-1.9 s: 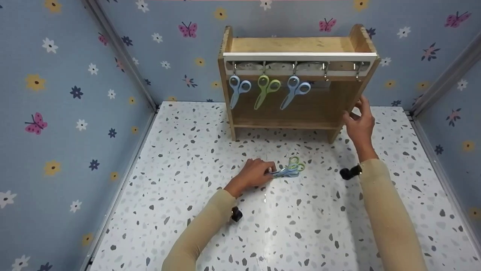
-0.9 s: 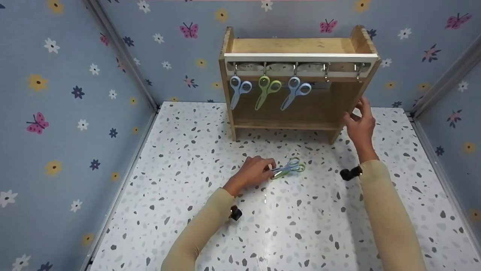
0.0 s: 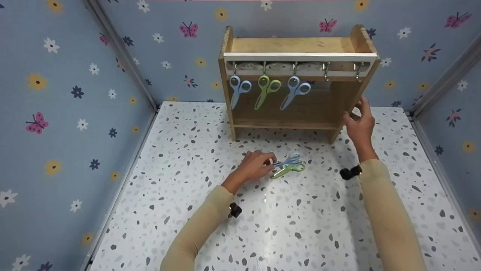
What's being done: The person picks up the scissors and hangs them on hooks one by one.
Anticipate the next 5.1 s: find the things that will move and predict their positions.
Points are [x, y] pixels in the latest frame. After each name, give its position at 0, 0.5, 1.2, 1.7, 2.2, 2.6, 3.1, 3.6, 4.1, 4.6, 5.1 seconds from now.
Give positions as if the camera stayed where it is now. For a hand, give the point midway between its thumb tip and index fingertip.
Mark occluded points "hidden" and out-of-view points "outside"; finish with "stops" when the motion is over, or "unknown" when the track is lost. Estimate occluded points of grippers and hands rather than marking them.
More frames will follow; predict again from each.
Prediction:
light blue scissors: [288, 162] [291, 156] [295, 151] [298, 145] [300, 140] [302, 137] [306, 131] [308, 125] [311, 118] [316, 111] [319, 104]
left hand: [270, 161] [272, 157] [277, 153] [279, 149] [281, 144] [283, 142] [286, 137] [289, 131] [292, 125] [296, 120] [299, 115]

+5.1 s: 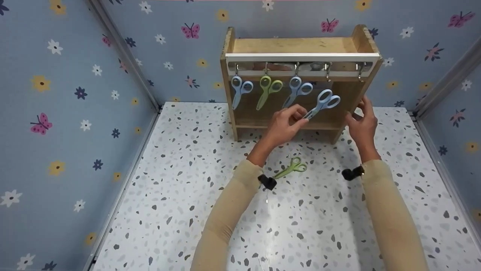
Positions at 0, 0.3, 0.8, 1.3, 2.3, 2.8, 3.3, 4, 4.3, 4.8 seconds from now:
light blue scissors: [321, 105] [323, 100] [325, 96] [325, 94] stops
left hand: [301, 115] [304, 112] [305, 109] [307, 107] [307, 109] [306, 111] [305, 112] [305, 111] [304, 111] [302, 114]

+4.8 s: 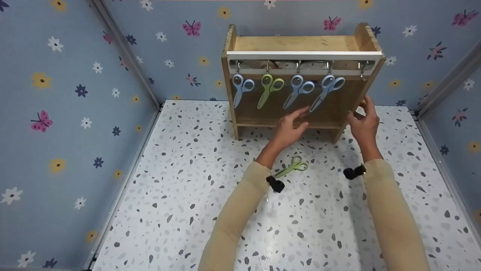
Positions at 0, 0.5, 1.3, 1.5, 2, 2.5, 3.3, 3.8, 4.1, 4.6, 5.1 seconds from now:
left hand: [303, 113] [303, 120] [297, 130] [296, 132] [294, 139] [290, 141] [285, 150] [283, 154] [282, 157] [282, 162] [281, 165]

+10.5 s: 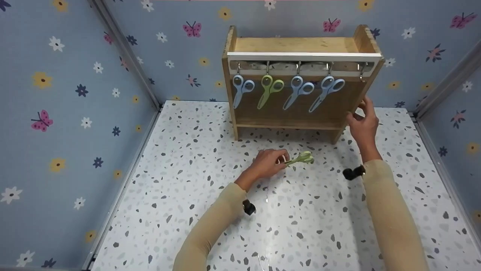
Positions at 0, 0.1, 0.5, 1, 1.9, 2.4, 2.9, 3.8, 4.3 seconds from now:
green scissors: [299, 159] [299, 158] [302, 154] [305, 150] [309, 141] [311, 133] [315, 126] [319, 118] [324, 114]
left hand: [282, 160] [282, 159] [285, 155] [287, 152] [292, 144] [294, 138] [297, 132] [302, 124] [307, 121]

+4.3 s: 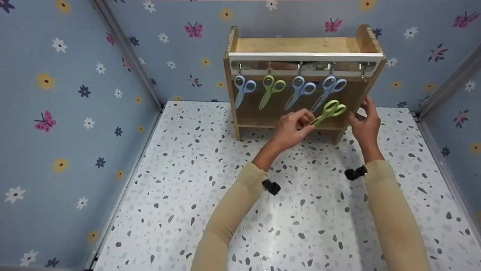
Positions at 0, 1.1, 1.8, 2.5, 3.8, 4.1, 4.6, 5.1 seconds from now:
green scissors: [326, 114] [338, 105] [348, 102] [356, 100] [357, 97] stops
left hand: [308, 121] [319, 113] [329, 111] [337, 108] [340, 106] [339, 106] [334, 110] [332, 111]

